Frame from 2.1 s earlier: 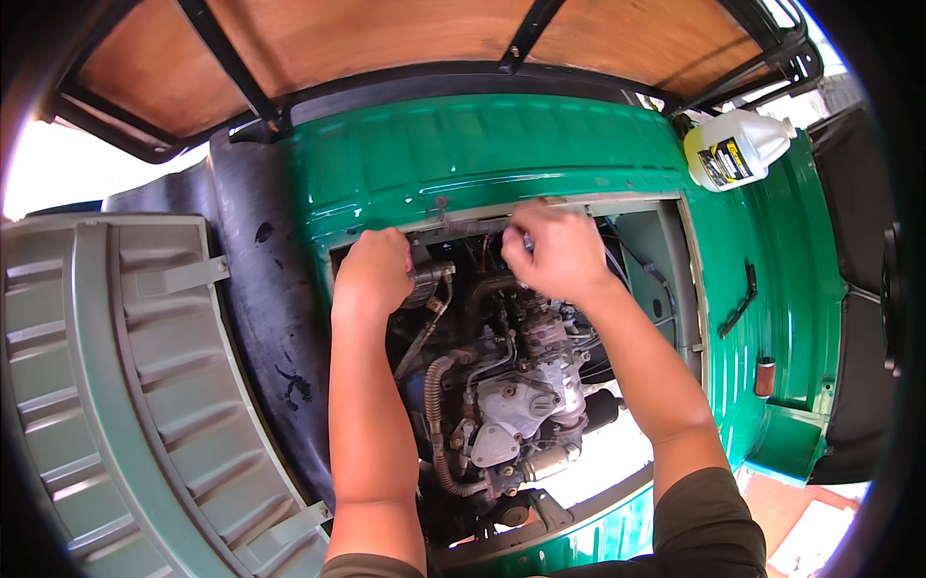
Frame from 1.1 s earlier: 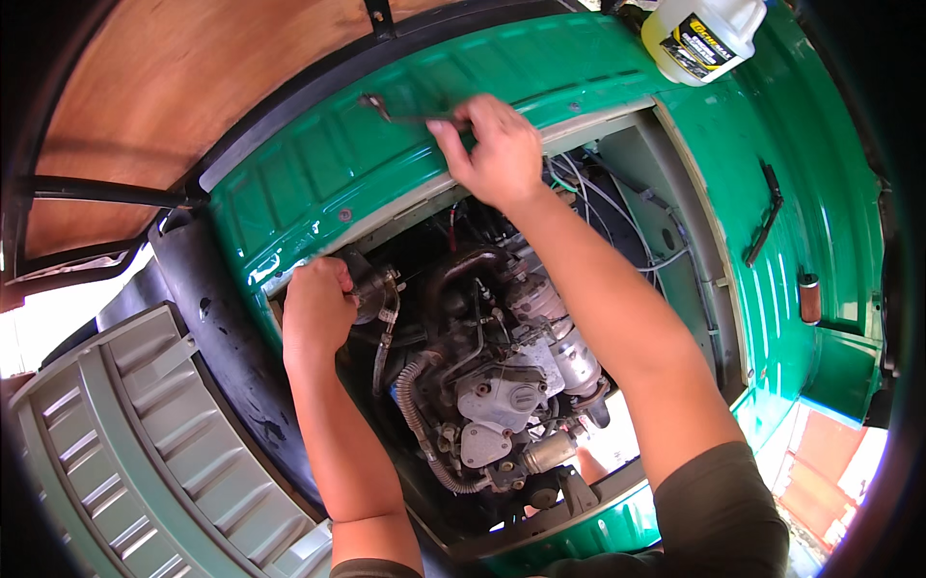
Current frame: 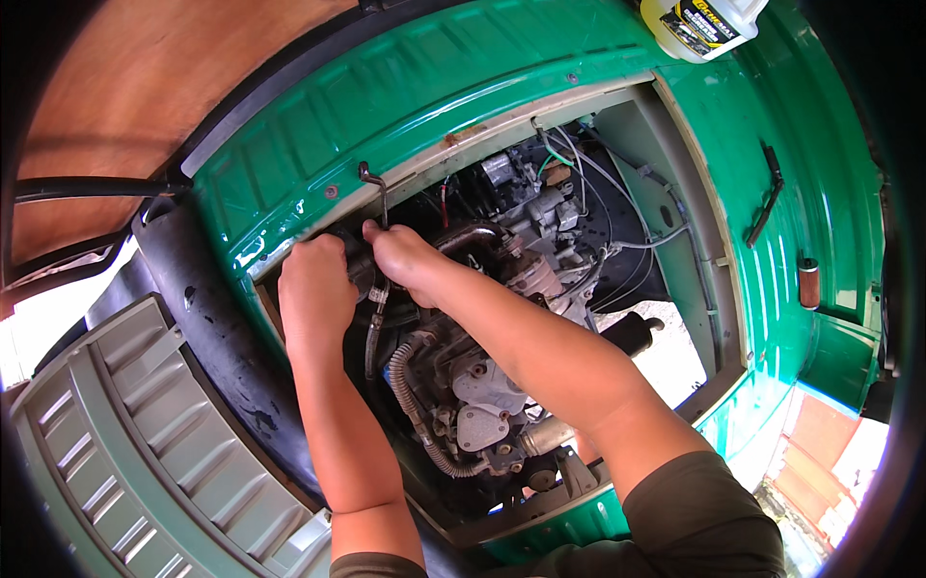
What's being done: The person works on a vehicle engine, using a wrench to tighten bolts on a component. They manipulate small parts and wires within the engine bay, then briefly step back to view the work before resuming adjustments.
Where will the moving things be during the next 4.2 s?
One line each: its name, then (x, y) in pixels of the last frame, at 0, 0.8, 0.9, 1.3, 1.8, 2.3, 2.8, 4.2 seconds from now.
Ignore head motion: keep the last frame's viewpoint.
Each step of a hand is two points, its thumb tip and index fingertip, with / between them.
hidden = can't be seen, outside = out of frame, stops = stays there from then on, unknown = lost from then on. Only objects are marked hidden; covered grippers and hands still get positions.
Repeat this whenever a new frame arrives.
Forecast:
dark offset box-end wrench: (385, 227) (388, 239) (385, 240) (393, 260) (366, 325) (400, 248) (432, 271) (410, 289)
right hand: (368, 220)/(368, 247) (375, 260)/(422, 227) (373, 265)/(420, 227) (400, 277)/(435, 262) (368, 350)/(364, 367) (416, 252)/(440, 256) (440, 277)/(451, 297) (421, 290)/(438, 311)

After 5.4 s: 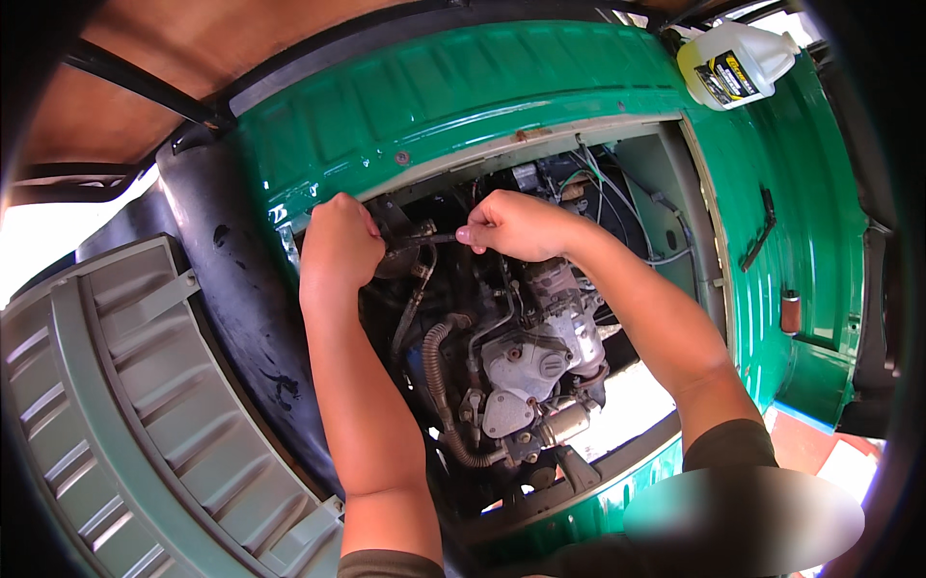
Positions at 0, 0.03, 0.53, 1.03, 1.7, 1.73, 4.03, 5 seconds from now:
dark offset box-end wrench: (446, 238) (447, 240) (443, 279) (437, 278) (491, 59) (489, 59) hidden hidden
left hand: (369, 241)/(369, 237) (368, 241)/(369, 236) (377, 230)/(378, 223) (362, 206)/(353, 227) (309, 138)/(306, 163) (309, 138)/(306, 164) (511, 572)/(458, 566) (520, 544)/(449, 555)
right hand: (459, 239)/(485, 251) (459, 240)/(485, 252) (453, 282)/(464, 306) (451, 285)/(466, 309) (521, 75)/(509, 54) (517, 78)/(506, 56) (671, 407)/(684, 383) outside/(494, 567)

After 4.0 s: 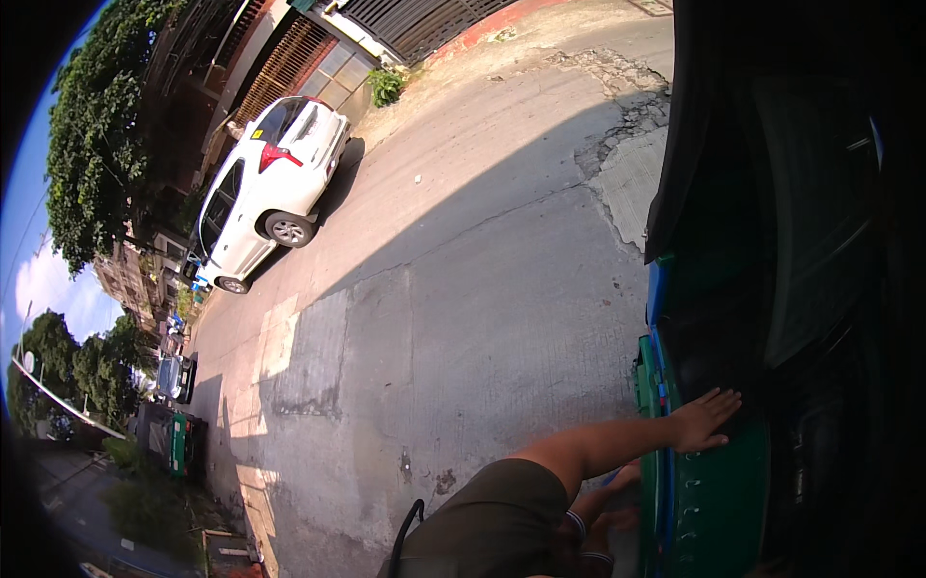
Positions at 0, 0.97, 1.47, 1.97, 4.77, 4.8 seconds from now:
left hand: (722, 445)/(736, 401) (727, 457)/(741, 396) (603, 494)/(618, 463) (585, 515)/(600, 490) (662, 519)/(663, 497) (650, 489)/(648, 463)
right hand: (788, 553)/(800, 554) (750, 448)/(758, 428) unknown

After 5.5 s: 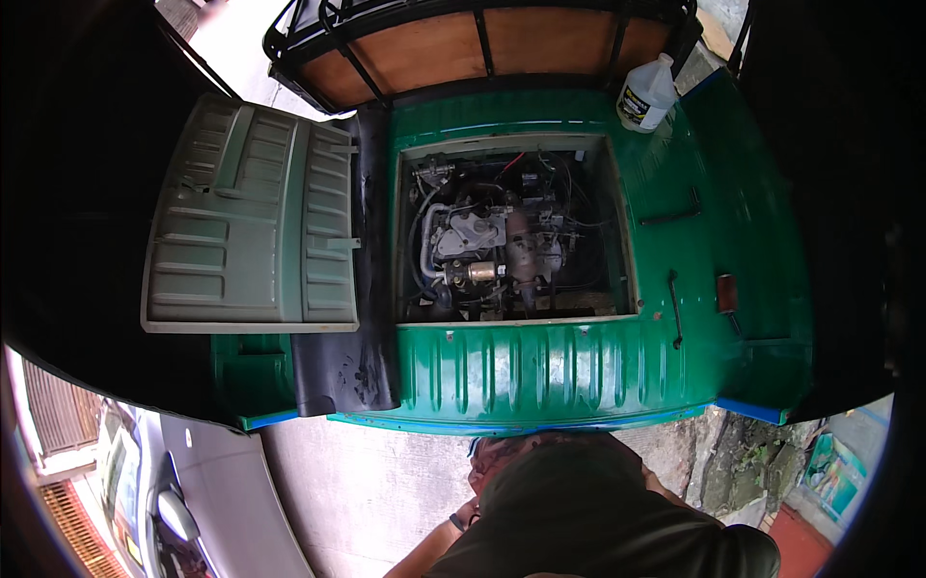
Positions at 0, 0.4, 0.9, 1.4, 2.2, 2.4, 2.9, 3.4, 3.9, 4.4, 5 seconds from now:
left hand: (481, 494)/(490, 496) (373, 334)/(363, 341) stops
right hand: (639, 465)/(617, 480) (598, 327)/(610, 307) (583, 322)/(611, 309) (624, 322)/(650, 335) stops

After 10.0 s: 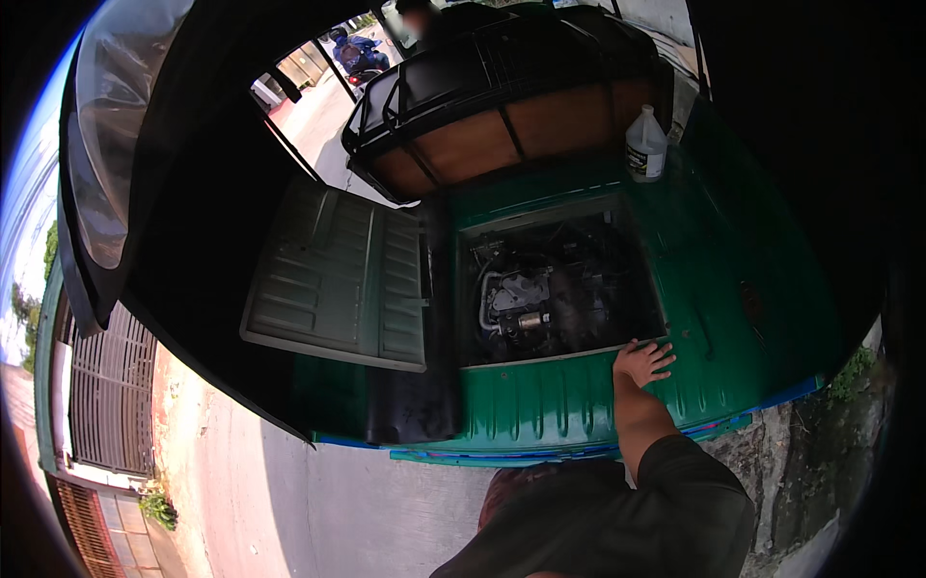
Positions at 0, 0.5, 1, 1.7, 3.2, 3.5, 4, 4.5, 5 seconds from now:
left hand: (496, 520)/(491, 508) (487, 535)/(483, 523) (415, 424)/(390, 423) (424, 409)/(394, 417) (419, 399)/(390, 404) stops
right hand: (638, 344)/(656, 347) (637, 347)/(656, 347) (638, 345)/(658, 346) (695, 398)/(722, 408) unknown

